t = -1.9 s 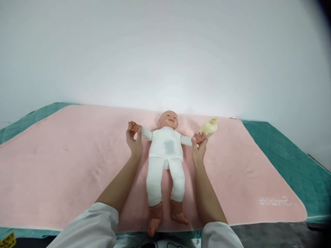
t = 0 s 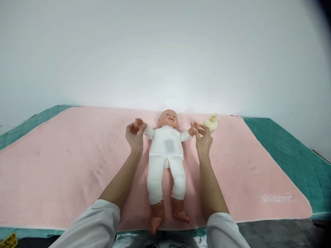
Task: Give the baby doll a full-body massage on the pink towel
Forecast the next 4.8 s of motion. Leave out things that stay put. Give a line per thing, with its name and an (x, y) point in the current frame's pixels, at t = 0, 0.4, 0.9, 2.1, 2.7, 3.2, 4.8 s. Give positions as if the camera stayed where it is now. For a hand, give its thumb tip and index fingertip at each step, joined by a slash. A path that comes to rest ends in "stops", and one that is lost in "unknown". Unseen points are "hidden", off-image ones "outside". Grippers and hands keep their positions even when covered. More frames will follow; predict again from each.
left hand: (144, 125)/(137, 123) (155, 121)/(150, 113) (156, 123)/(152, 118) (152, 122)/(148, 117) (143, 134)/(141, 132) (142, 157)/(139, 149) (153, 126)/(144, 117)
right hand: (195, 128)/(199, 126) (187, 124)/(190, 117) (183, 125)/(189, 116) (183, 122)/(186, 117) (193, 137)/(197, 132) (194, 159)/(195, 153) (183, 125)/(189, 116)

